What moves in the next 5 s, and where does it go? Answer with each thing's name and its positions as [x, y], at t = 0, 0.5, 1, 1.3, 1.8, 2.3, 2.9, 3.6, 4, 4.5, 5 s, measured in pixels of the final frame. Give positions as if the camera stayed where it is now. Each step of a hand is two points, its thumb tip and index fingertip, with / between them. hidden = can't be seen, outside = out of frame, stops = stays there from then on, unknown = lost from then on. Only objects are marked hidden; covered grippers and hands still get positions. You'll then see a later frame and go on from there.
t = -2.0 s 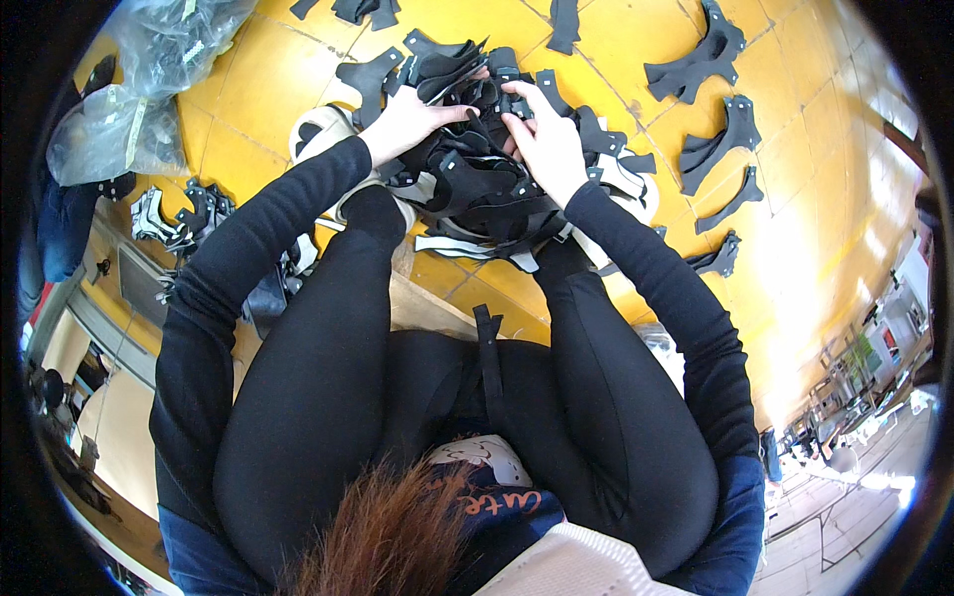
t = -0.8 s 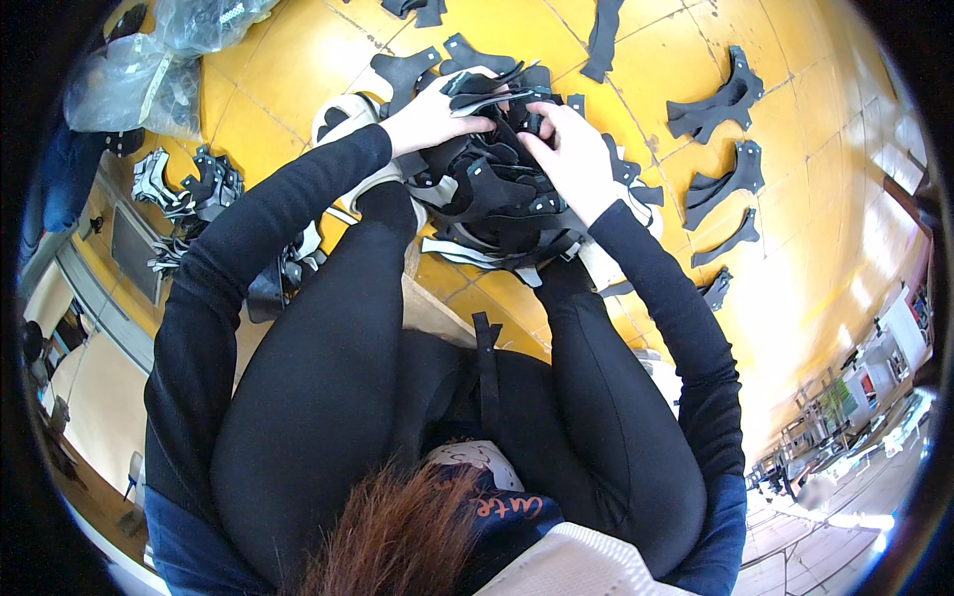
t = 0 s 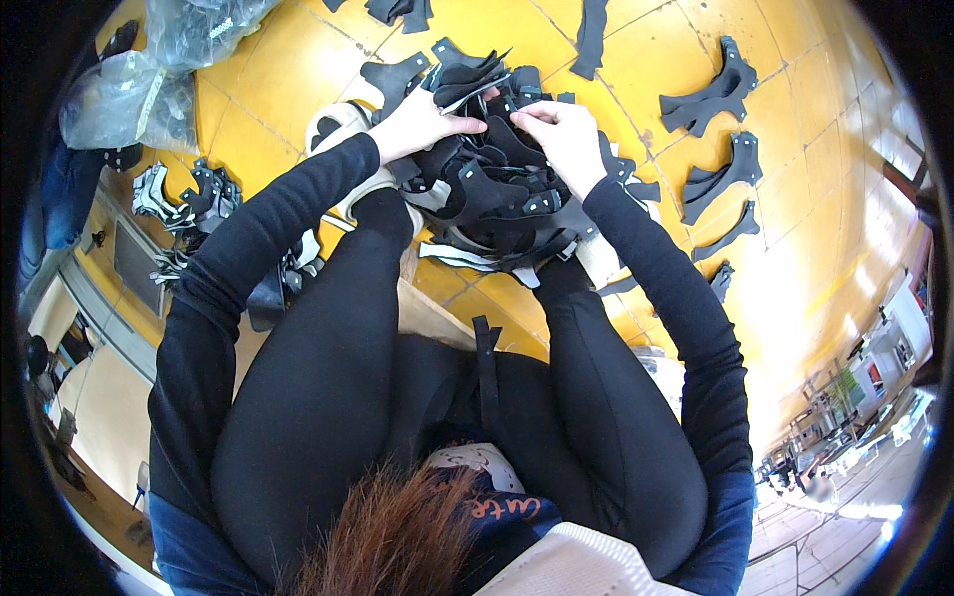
stack of black curved shoe pieces: [470, 77] [434, 50] [491, 67] [662, 55] [662, 33] stops
left hand: [484, 126]/[493, 95] [456, 89]/[468, 85] [499, 51]/[516, 51] [475, 64]/[497, 72] [457, 81]/[470, 82] [462, 88]/[467, 78] [477, 162]/[500, 108] [463, 144]/[488, 109] [465, 135]/[503, 105] [462, 142]/[465, 126] [463, 144]/[495, 118]
right hand: [512, 119]/[519, 118] [532, 124]/[532, 121] [506, 132]/[496, 112] [675, 64]/[654, 42] [641, 46]/[660, 40] [587, 98]/[582, 85] [538, 156]/[541, 139] [515, 143]/[523, 118] stops

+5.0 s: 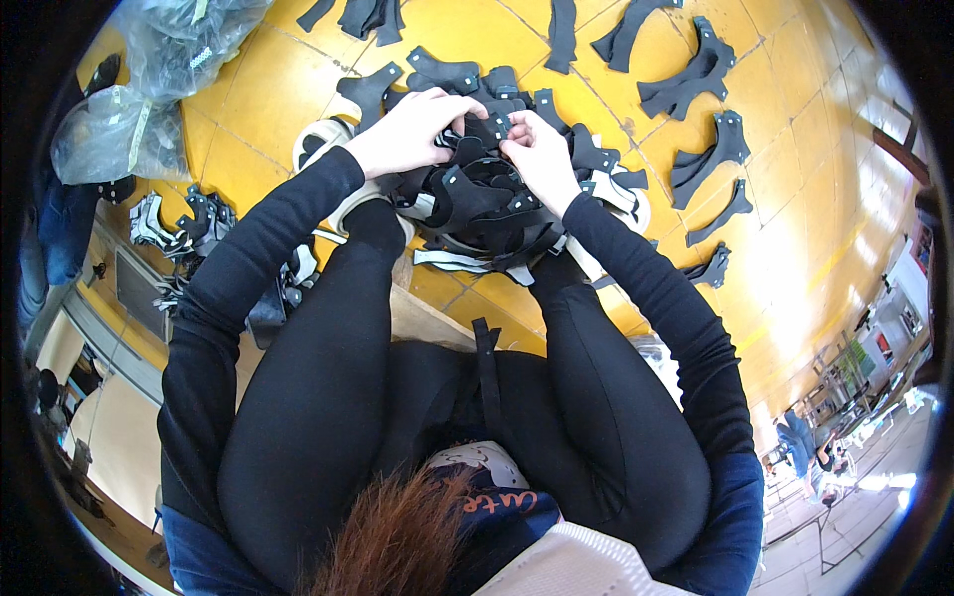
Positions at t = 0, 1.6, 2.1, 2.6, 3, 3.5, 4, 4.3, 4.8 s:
black Y-shaped shoe piece: hidden [484, 141] [484, 141] [500, 134] [524, 113] [615, 177] [667, 154] stops
stack of black Y-shaped shoe pieces: hidden hidden hidden hidden hidden hidden hidden [481, 138] [435, 167]
left hand: [445, 150]/[474, 122] [382, 119]/[366, 113] [388, 103]/[371, 102] [373, 95]/[344, 85] [372, 91]/[354, 80] [451, 107]/[448, 89] [467, 128]/[470, 105] [467, 144]/[469, 136] [421, 167]/[426, 158]
right hand: [502, 143]/[506, 123] [512, 175]/[489, 125] [521, 176]/[506, 146] [514, 143]/[530, 108] [541, 109]/[548, 105] [657, 193]/[646, 177] [600, 201]/[602, 188] [575, 159]/[572, 140] [568, 157]/[576, 154]

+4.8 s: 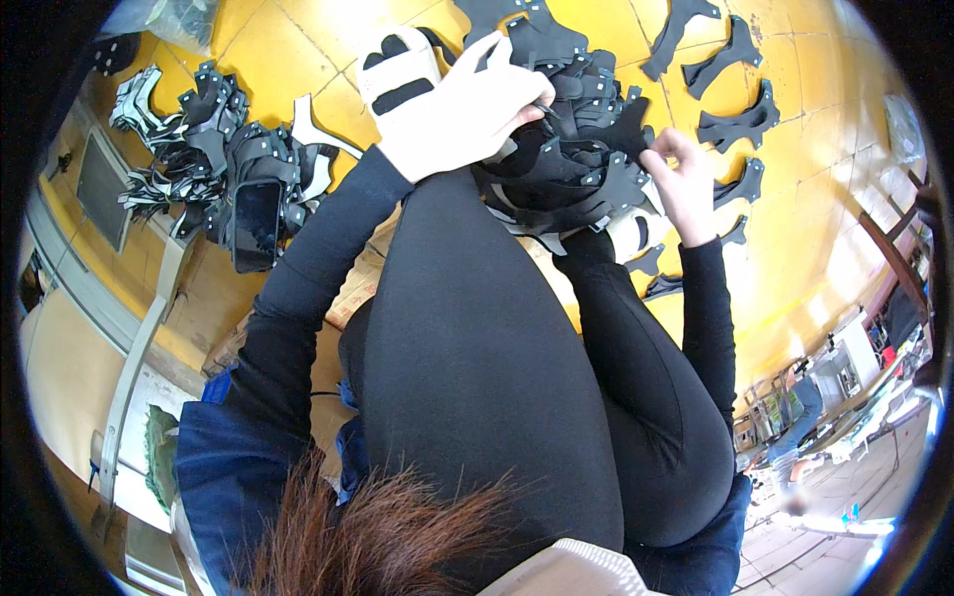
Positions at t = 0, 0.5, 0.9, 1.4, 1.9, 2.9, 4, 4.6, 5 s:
stack of black Y-shaped shoe pieces: [546, 116] [558, 27] [715, 114] [408, 30] [407, 63] [494, 13] [575, 41] [422, 48] [554, 41]
left hand: [532, 110]/[540, 104] [552, 48]/[575, 15] [650, 82]/[679, 54] outside outside [535, 37]/[518, 34] [547, 50]/[538, 23] [466, 14]/[472, 25] [576, 98]/[567, 100]
right hand: [650, 153]/[656, 153] [723, 248]/[732, 232] [745, 149]/[758, 140] [577, 106]/[576, 59] [630, 108]/[621, 75] [603, 196]/[588, 181] [641, 105]/[640, 73] [631, 157]/[646, 159] [622, 62]/[615, 49]

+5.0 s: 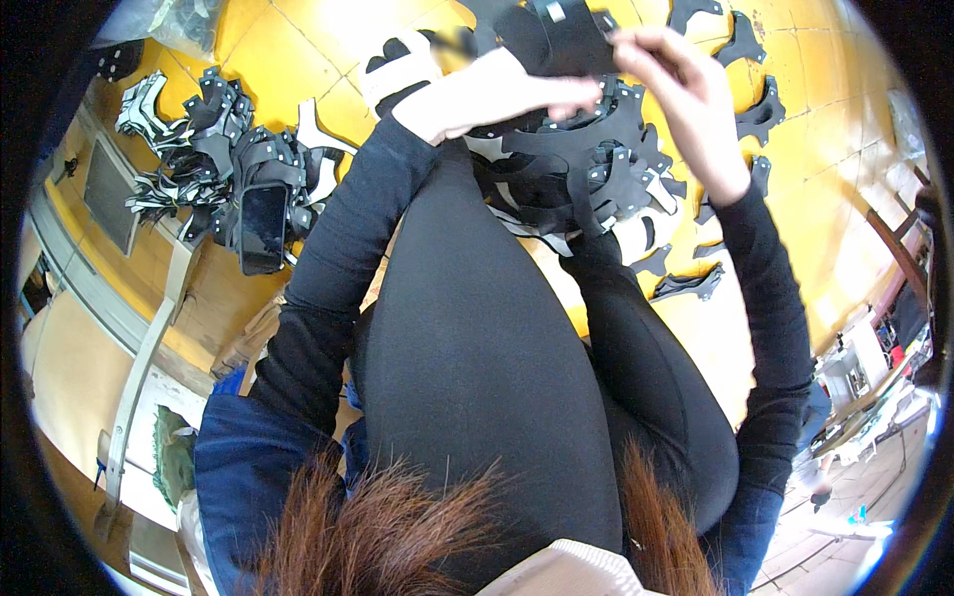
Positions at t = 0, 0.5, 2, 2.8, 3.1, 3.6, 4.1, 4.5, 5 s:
stack of black Y-shaped shoe pieces: [555, 42] [358, 22] [568, 112] [577, 143] [568, 141] [585, 110] [553, 79] [597, 110] [586, 182]
black Y-shaped shoe piece: hidden [490, 31] [490, 31] [480, 21] outside [632, 121] hidden hidden hidden
left hand: [577, 98]/[570, 101] [396, 7]/[404, 4] [546, 145]/[556, 129] [559, 160]/[556, 141] [560, 160]/[552, 138] [566, 129]/[546, 125] [577, 114]/[546, 108] [600, 191]/[608, 152] [601, 217]/[629, 172]
right hand: [623, 61]/[617, 48] [549, 56]/[555, 46] outside [487, 44]/[482, 34] [541, 19]/[523, 8] [659, 184]/[652, 162] [658, 194]/[655, 161] [620, 179]/[618, 107] [629, 197]/[609, 181]

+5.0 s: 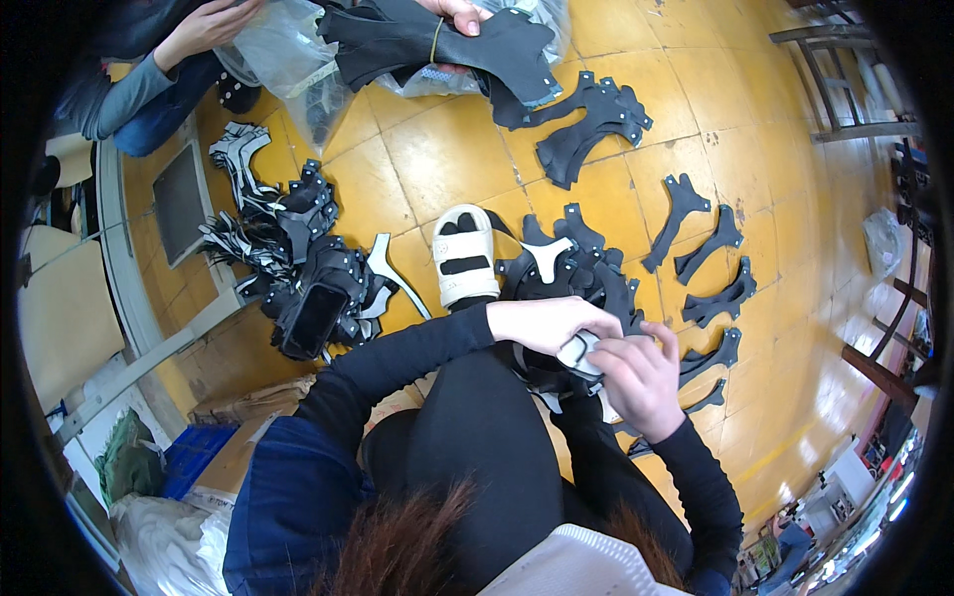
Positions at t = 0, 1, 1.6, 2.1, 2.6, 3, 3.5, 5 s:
stack of black Y-shaped shoe pieces: [584, 352] [623, 334] [615, 345] [624, 340] [617, 343] [618, 350] [616, 330] [614, 299]
left hand: [591, 376]/[614, 346] [607, 358]/[608, 362] [607, 357]/[616, 341] [615, 355]/[619, 353] [601, 370]/[621, 352] [601, 366]/[624, 344] [595, 357]/[617, 335] [598, 303]/[614, 309]
right hand: [612, 363]/[600, 352] [628, 352]/[627, 328] [628, 357]/[626, 331] [628, 349]/[632, 321] [620, 353]/[619, 330] [631, 360]/[622, 337] [621, 345]/[643, 283] [646, 318]/[646, 292]

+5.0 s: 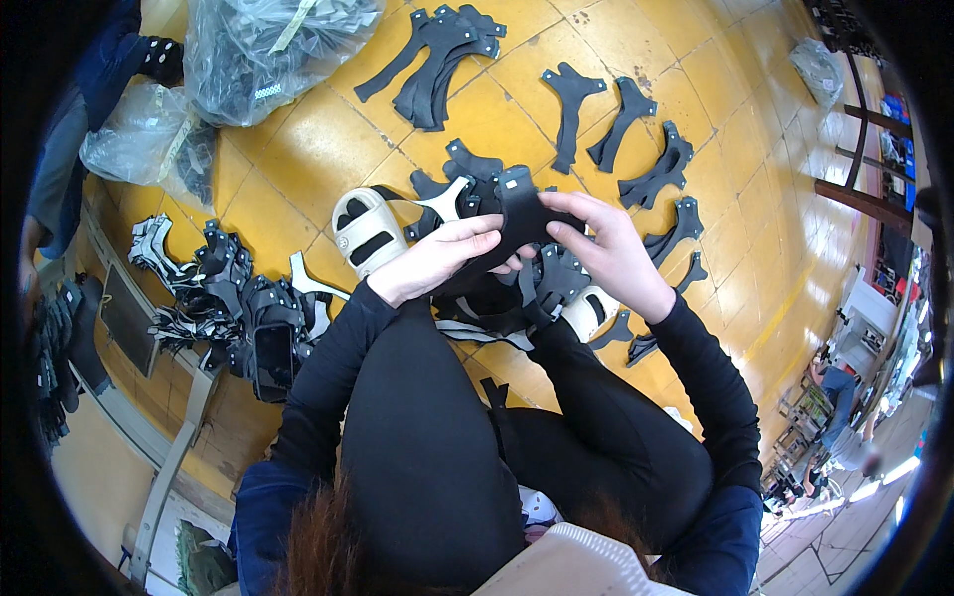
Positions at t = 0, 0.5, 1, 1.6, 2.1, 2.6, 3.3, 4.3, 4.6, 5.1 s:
stack of black Y-shaped shoe pieces: [514, 221] [504, 194] [385, 166] [312, 175] [196, 467] [505, 497] [503, 530] [551, 316] [538, 314] [600, 282]
left hand: [498, 231]/[524, 230] [483, 211]/[504, 200] [382, 174]/[391, 171] [326, 213]/[323, 198] [287, 496]/[276, 451] [461, 500]/[482, 491] [482, 534]/[502, 530] [589, 304]/[573, 322] [581, 290]/[557, 335] [601, 316]/[590, 279]
right hand: [557, 226]/[545, 199] [567, 211]/[563, 177] outside unknown

